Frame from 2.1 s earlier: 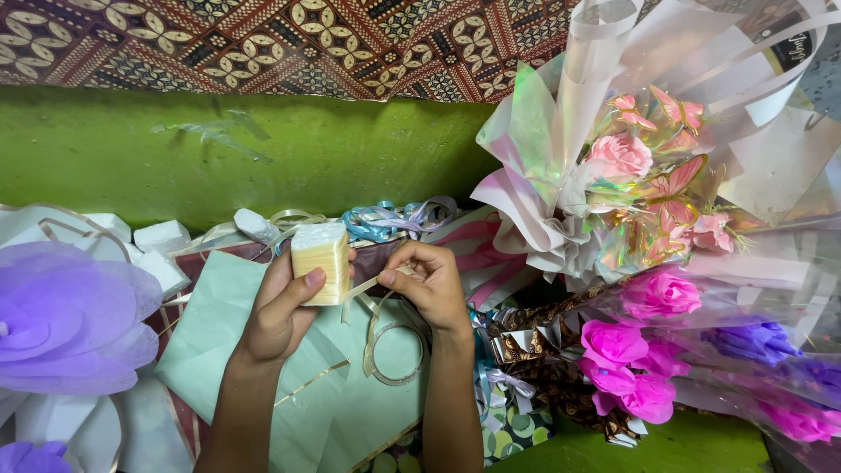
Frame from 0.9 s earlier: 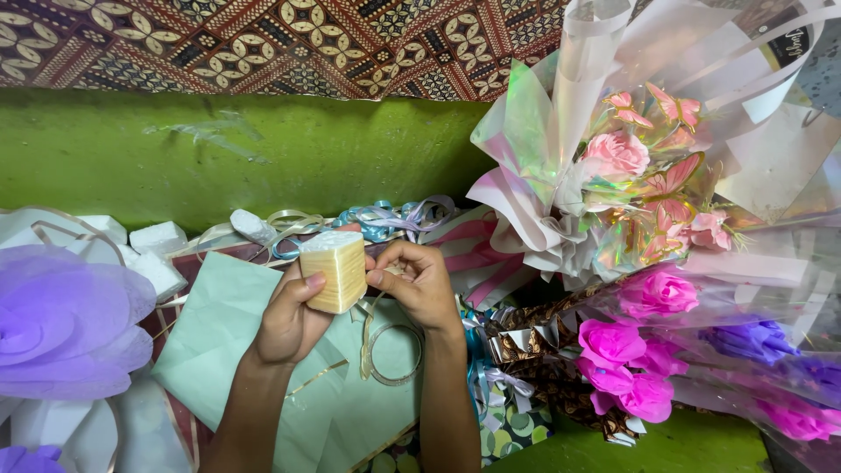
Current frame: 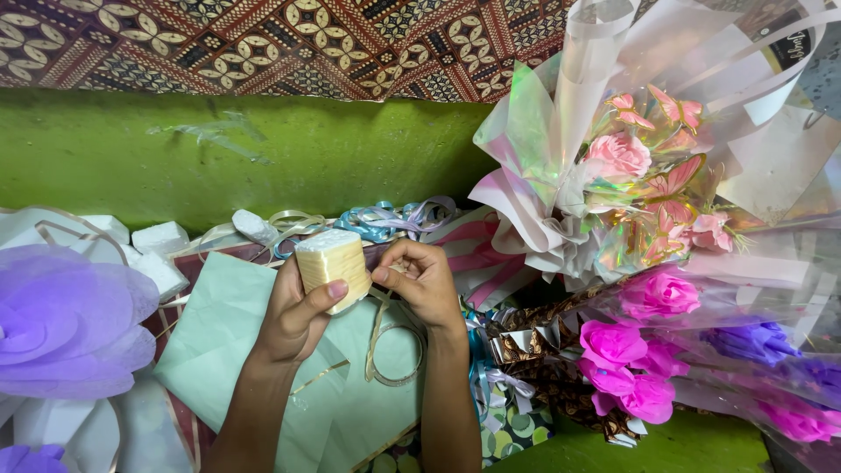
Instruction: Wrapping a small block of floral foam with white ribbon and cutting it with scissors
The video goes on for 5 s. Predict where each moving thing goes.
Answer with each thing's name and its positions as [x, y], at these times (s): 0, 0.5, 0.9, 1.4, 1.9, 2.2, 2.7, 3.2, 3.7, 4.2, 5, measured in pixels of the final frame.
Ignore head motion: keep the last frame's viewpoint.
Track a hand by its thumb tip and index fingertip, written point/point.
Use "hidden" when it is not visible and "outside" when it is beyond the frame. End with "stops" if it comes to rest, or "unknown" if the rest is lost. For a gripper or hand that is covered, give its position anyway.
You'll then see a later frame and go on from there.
ribbon-wrapped white foam block: [332, 268] [339, 266] [345, 261] [325, 256] [333, 258] [346, 253] [334, 244] [320, 238] [339, 249] [329, 248] [332, 254]
cream-white satin ribbon: [377, 282] [373, 283] [378, 286] [368, 283] [369, 282] [372, 283] [367, 274] [369, 270] [374, 267] [365, 270] [369, 278]
left hand: [340, 285]/[339, 238] [326, 275]/[350, 236] [318, 261]/[342, 222] [338, 272]/[329, 228] [318, 261]/[334, 226] [318, 253]/[347, 223] [329, 250]/[339, 225] [318, 247]/[325, 224] [313, 254]/[339, 234] [328, 258]/[332, 221] [340, 266]/[343, 242]
right hand: [368, 270]/[378, 267] [368, 270]/[377, 266] [368, 273]/[378, 268] [357, 272]/[366, 269] [360, 271]/[369, 268] [362, 274]/[371, 269] [356, 269]/[365, 266] [377, 269]/[385, 266] [358, 264]/[366, 262] [353, 265]/[360, 264] [364, 270]/[373, 269]

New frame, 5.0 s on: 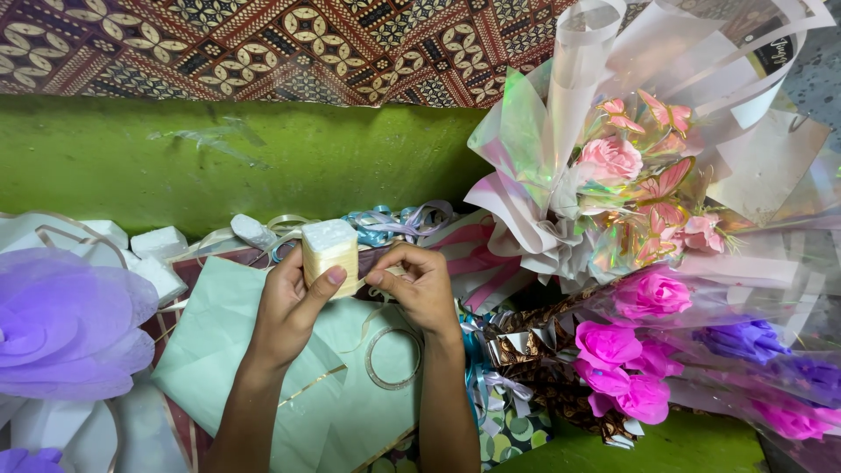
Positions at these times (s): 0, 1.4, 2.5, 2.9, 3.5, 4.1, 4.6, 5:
ribbon-wrapped white foam block: [330, 258] [339, 266] [329, 259] [333, 261] [339, 261] [334, 253] [321, 253] [269, 259]
left hand: [338, 269]/[341, 246] [324, 271]/[349, 242] [335, 274]/[339, 239] [338, 279]/[347, 244] [326, 274]/[344, 236] [349, 266]/[345, 227] [324, 262]/[336, 238] [238, 272]/[300, 245]
right hand: [362, 273]/[371, 272] [362, 277]/[372, 277] [374, 273]/[381, 278] [380, 275]/[391, 282] [365, 273]/[377, 283] [361, 277]/[371, 289] [389, 253]/[397, 284] [387, 236]/[391, 269]

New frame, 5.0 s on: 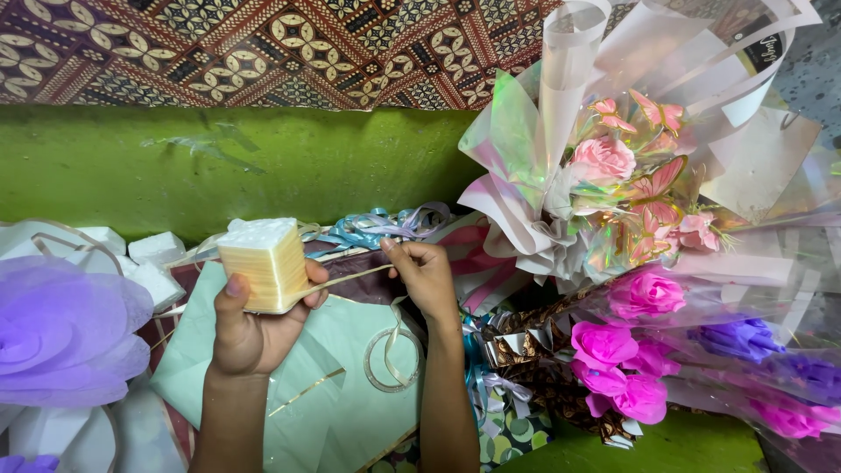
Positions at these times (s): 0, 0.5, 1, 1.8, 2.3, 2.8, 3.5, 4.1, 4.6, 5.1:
ribbon-wrapped white foam block: [264, 264] [291, 263] [301, 264] [305, 262] [302, 257] [318, 259] [328, 257] [327, 261] [328, 255] [320, 261]
cream-white satin ribbon: [360, 275] [352, 293] [346, 305] [366, 286] [363, 284] [363, 271] [369, 263] [366, 273] [368, 264] [366, 271]
left hand: [232, 277]/[295, 250] [279, 275]/[318, 254] [298, 277]/[323, 253] [298, 272]/[322, 246] [296, 265]/[316, 240] [295, 259]/[335, 251] [340, 276]/[338, 235] [328, 272]/[336, 235] [314, 260]/[331, 224] [338, 275]/[329, 243]
right hand: [383, 239]/[387, 272] [369, 279]/[369, 267] [350, 305]/[357, 304] [392, 269]/[393, 293] [396, 268]/[396, 293] [360, 258]/[366, 279] [361, 254]/[363, 273] [362, 260]/[366, 285] [358, 253]/[365, 283] [364, 253]/[371, 281]

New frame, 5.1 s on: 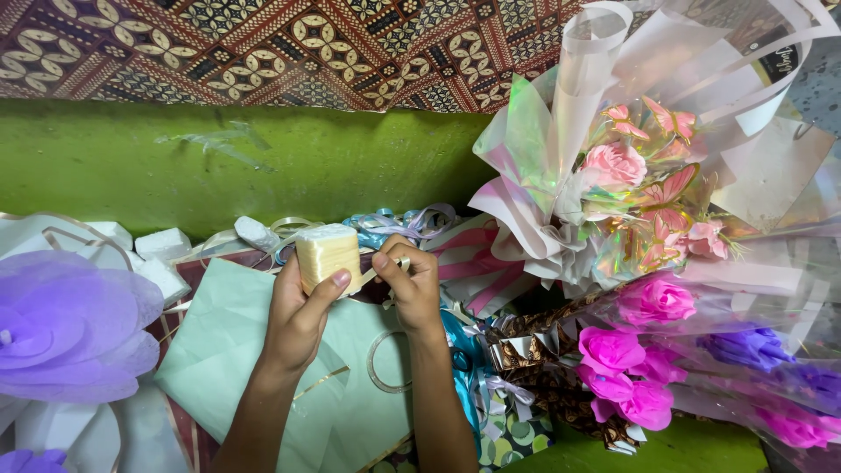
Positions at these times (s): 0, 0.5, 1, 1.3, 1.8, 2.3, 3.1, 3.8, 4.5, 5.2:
ribbon-wrapped white foam block: [328, 260] [343, 261] [322, 258] [314, 258] [309, 257] [312, 258] [322, 267] [324, 269] [328, 249] [320, 259]
cream-white satin ribbon: [373, 271] [382, 265] [368, 268] [367, 278] [353, 291] [351, 292] [365, 290] [363, 287] [364, 266] [356, 288]
left hand: [346, 274]/[337, 243] [343, 270]/[344, 225] [352, 276]/[332, 229] [340, 277]/[327, 227] [337, 276]/[326, 224] [340, 279]/[326, 224] [332, 288]/[334, 229] [328, 289]/[335, 246] [308, 257]/[326, 219] [329, 267]/[331, 247]
right hand: [372, 253]/[378, 281] [376, 254]/[385, 282] [356, 258]/[369, 270] [388, 247]/[387, 278] [355, 280]/[352, 262] [340, 302]/[355, 277] [380, 276]/[393, 270] [368, 276]/[381, 269] [356, 259]/[361, 254] [359, 279]/[370, 282]

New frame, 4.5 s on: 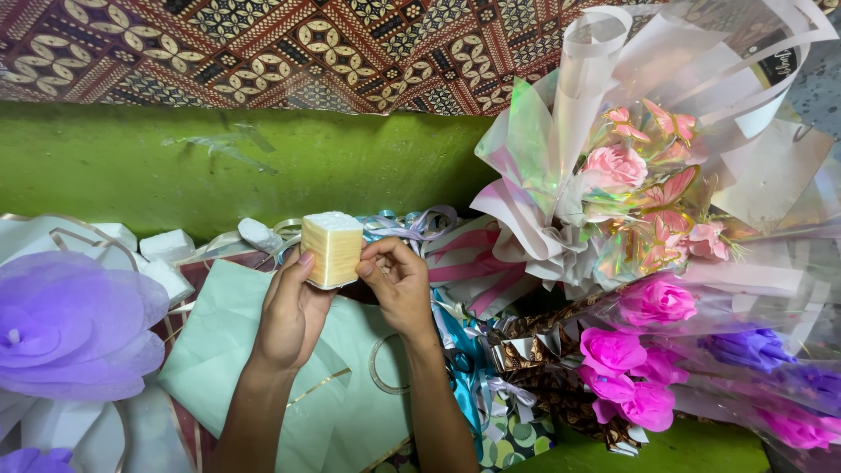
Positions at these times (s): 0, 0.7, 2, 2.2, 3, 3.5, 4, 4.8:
ribbon-wrapped white foam block: [331, 250] [323, 260] [322, 271] [335, 274] [337, 259] [331, 265] [344, 268] [336, 277]
cream-white satin ribbon: [367, 267] [359, 289] [366, 292] [367, 293] [372, 277] [371, 284] [377, 286] [379, 292]
left hand: [312, 258]/[329, 220] [332, 268]/[334, 248] [325, 284]/[322, 238] [332, 290]/[343, 247] [339, 274]/[337, 234] [330, 268]/[343, 238] [321, 265]/[334, 228] [335, 279]/[335, 242]
right hand: [359, 260]/[364, 255] [361, 280]/[372, 282] [369, 278]/[384, 281] [365, 281]/[380, 283] [356, 273]/[374, 277] [369, 274]/[386, 278] [364, 281]/[380, 284] [381, 277]/[399, 284]

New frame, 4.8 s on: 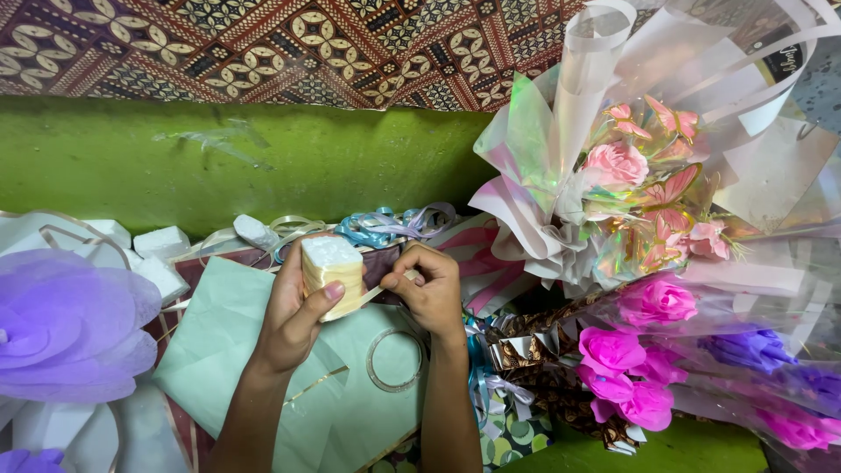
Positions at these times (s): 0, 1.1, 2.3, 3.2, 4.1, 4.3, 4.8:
ribbon-wrapped white foam block: [332, 276] [325, 257] [315, 258] [332, 263] [327, 254] [326, 254] [330, 261]
cream-white satin ribbon: [376, 290] [366, 279] [357, 277] [368, 275] [362, 286] stops
left hand: [332, 278]/[332, 240] [345, 265]/[329, 235] [342, 268]/[314, 222] [316, 269]/[328, 231] [333, 259]/[327, 225] [332, 257]/[326, 224] [327, 267]/[331, 231]
right hand: [378, 276]/[396, 282] [344, 272]/[365, 277] [341, 275]/[359, 279] [356, 267]/[372, 273] [361, 280]/[379, 286] [361, 276]/[380, 284] [366, 270]/[383, 280]

